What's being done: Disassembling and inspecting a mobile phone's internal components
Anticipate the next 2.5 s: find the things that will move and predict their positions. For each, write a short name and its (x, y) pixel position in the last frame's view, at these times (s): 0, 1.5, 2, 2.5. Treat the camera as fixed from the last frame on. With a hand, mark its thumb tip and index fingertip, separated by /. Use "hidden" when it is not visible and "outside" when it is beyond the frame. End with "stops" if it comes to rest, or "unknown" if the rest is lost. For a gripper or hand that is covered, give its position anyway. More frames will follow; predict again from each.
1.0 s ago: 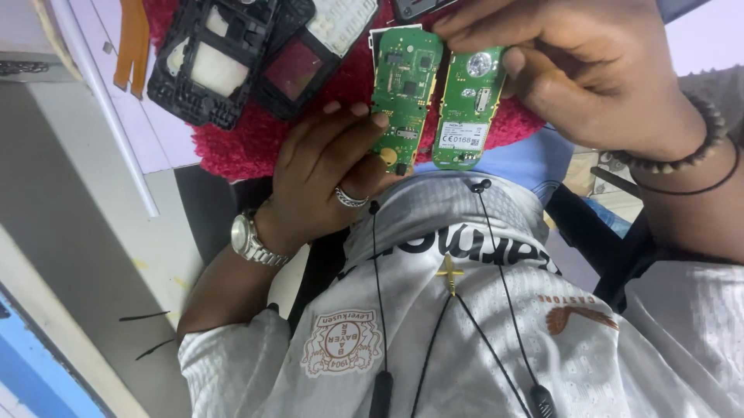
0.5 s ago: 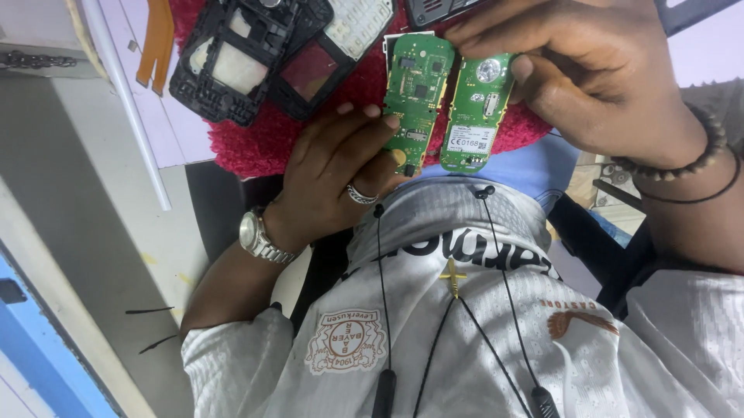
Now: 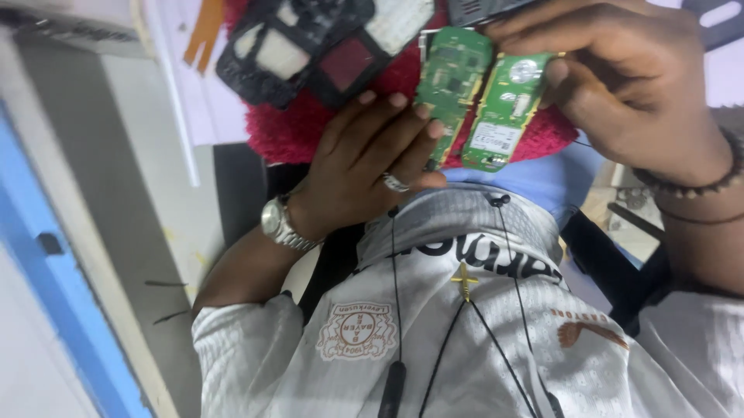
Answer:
black phone inner frame: (277, 49) (404, 98) (390, 98) (390, 98)
phone front cover with white keypad: hidden (275, 50) (305, 33) (271, 30)
green circuit board with white label: (505, 110) (518, 115) (519, 116) (518, 110)
left hand: (448, 188)/(438, 128) (396, 143)/(361, 78) (309, 72)/(260, 10) (287, 48)/(214, 7)
right hand: (550, 54)/(512, 46) (560, 63)/(538, 45) (561, 58)/(528, 45) (557, 54)/(530, 44)

